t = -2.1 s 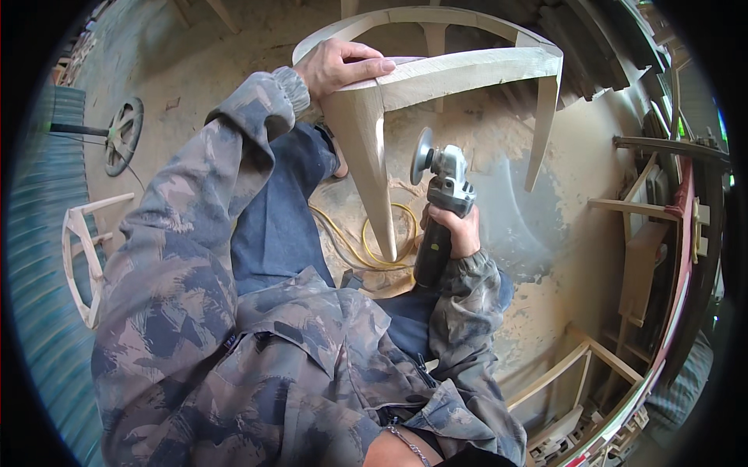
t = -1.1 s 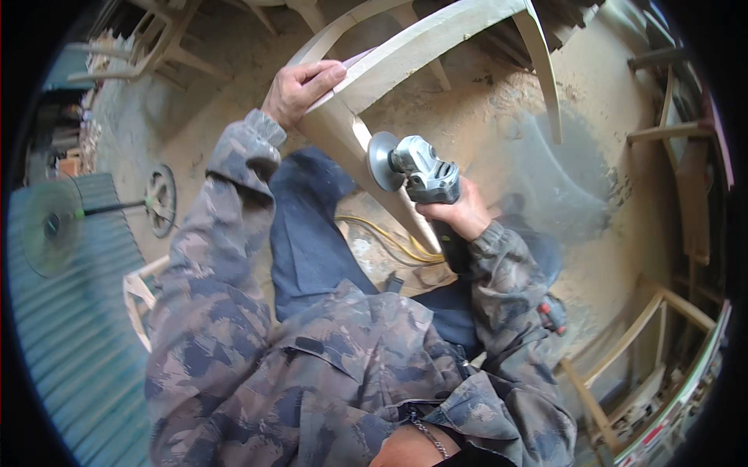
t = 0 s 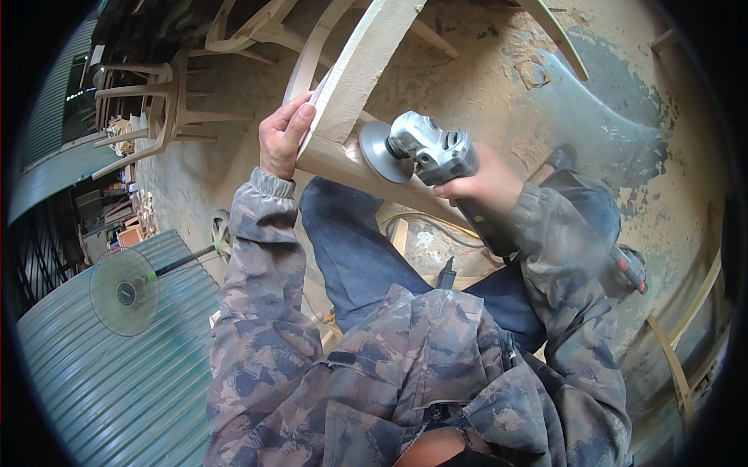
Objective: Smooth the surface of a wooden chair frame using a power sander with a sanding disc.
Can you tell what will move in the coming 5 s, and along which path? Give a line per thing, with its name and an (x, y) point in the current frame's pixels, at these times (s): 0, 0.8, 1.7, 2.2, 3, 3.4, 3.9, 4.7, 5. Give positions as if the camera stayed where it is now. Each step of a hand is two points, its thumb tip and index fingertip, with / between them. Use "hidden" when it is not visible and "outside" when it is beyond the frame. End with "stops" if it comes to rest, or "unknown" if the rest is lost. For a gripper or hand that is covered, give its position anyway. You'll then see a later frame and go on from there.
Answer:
angle grinder with sanding disc: (444, 160) (441, 153) (451, 151) (477, 157) (462, 156) (461, 160) (450, 162) (446, 161) (443, 162)
light wooden chair frame: (356, 72) (353, 75) (374, 75) (369, 55) (372, 57) (365, 56) (367, 62) (366, 65) (364, 67)
left hand: (309, 105)/(315, 93) (305, 108)/(311, 93) (332, 109)/(334, 95) (330, 82)/(337, 77) (329, 83)/(337, 77) (323, 87)/(330, 80) (322, 93)/(326, 85) stops
right hand: (441, 190)/(436, 168) (441, 182)/(436, 163) (450, 163)/(444, 158) (469, 178)/(471, 166) (456, 184)/(457, 166) (455, 189)/(456, 167) (445, 190)/(445, 168) (440, 192)/(437, 169) (439, 195)/(436, 171)

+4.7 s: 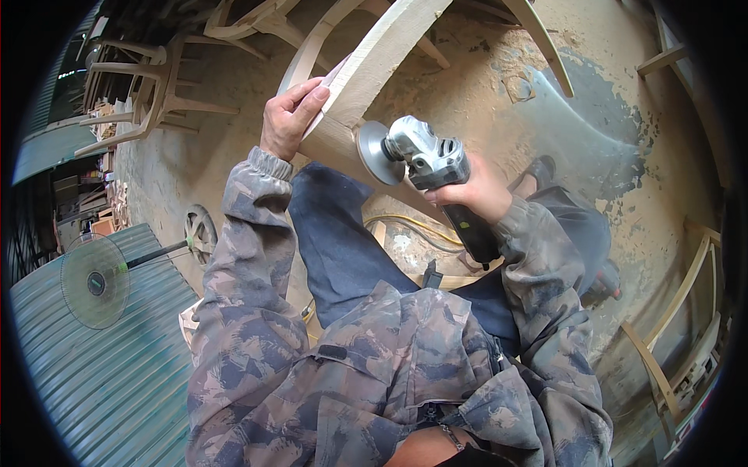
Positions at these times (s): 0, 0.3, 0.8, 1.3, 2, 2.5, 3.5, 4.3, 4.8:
angle grinder with sanding disc: (438, 167) (435, 169) (438, 172) (432, 170) (439, 171) (433, 152) (441, 140) (434, 128) (452, 148)
right hand: (431, 196)/(427, 174) (430, 199)/(427, 177) (434, 200)/(431, 173) (426, 197)/(423, 171) (436, 198)/(432, 173) (429, 179)/(423, 165) (441, 169)/(432, 156) (441, 149)/(432, 152) (456, 169)/(450, 171)

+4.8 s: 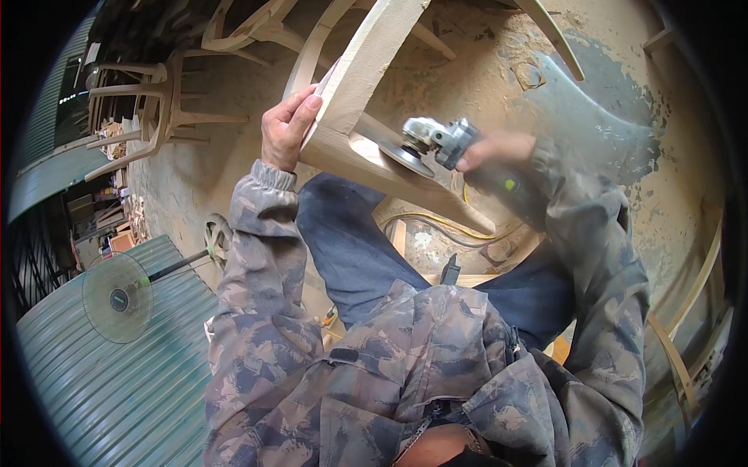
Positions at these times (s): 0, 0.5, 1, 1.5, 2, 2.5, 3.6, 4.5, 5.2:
angle grinder with sanding disc: (456, 145) (463, 163) (457, 167) (446, 164) (442, 157) (486, 163) (449, 148) (452, 171) (421, 159)
light wooden chair frame: (362, 72) (365, 71) (366, 69) (367, 68) (374, 66) (362, 59) (364, 63) (352, 45) (344, 60)
left hand: (317, 98)/(319, 87) (327, 94)/(332, 86) (331, 95)/(333, 86) (325, 98)/(328, 89) (327, 103)/(328, 91) (323, 86)/(328, 78) (336, 79)/(339, 73) (308, 78)/(319, 73) unknown
right hand: (462, 166)/(457, 168) (458, 183)/(457, 172) (453, 190)/(447, 169) (441, 192)/(439, 173) (441, 184)/(438, 166) (476, 174)/(477, 169) (446, 169)/(445, 158) (449, 193)/(449, 175) (421, 188)/(414, 164)

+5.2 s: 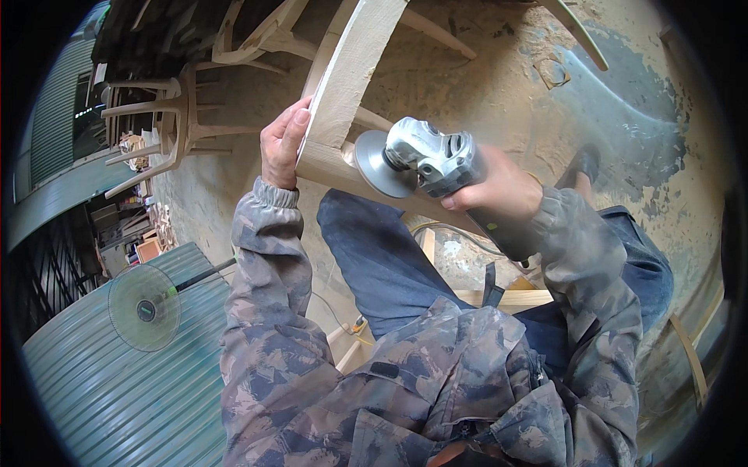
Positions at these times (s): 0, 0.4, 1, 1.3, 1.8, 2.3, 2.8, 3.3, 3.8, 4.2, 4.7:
angle grinder with sanding disc: (448, 168) (446, 167) (463, 161) (513, 192) (469, 148) (605, 193) (631, 224) (622, 217) (627, 222) (629, 232) (631, 216)
light wooden chair frame: (355, 62) (351, 72) (347, 74) (333, 75) (380, 59) (414, 77) (446, 92) (511, 92) (454, 65) (443, 50) (421, 49)
right hand: (449, 201)/(440, 173) (450, 203)/(441, 175) (472, 198)/(458, 172) (512, 218)/(508, 198) (471, 174)/(464, 165) (607, 168)/(595, 173) (668, 210)/(647, 187) (650, 209)/(634, 190) (660, 216)/(642, 194) (664, 224)/(645, 201) (662, 214)/(640, 188)

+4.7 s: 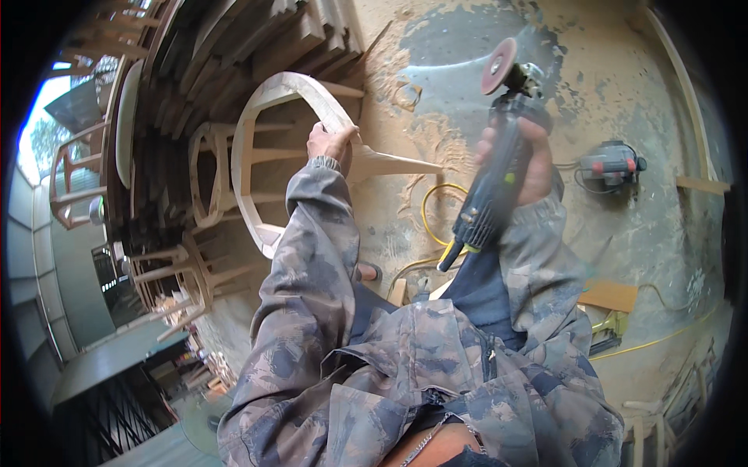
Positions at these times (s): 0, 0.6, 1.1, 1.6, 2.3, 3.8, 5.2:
angle grinder with sanding disc: (503, 152) (476, 166) (453, 159) (417, 203) (354, 238) (368, 225) (356, 234)
light wooden chair frame: (310, 152) (274, 198) (258, 207) (269, 206) (266, 224) (276, 226) (277, 223)
left hand: (352, 130)/(329, 126) (284, 221)/(273, 196) (256, 230)/(253, 216) (269, 228)/(265, 208) (250, 244)/(266, 233) (258, 236)/(268, 225) (260, 239)/(270, 226)
right hand: (526, 120)/(495, 122) (472, 124)/(460, 133) (439, 128)/(437, 141) (396, 189)/(394, 187) (360, 262)/(358, 244) (376, 250)/(373, 233) (367, 259)/(359, 241)

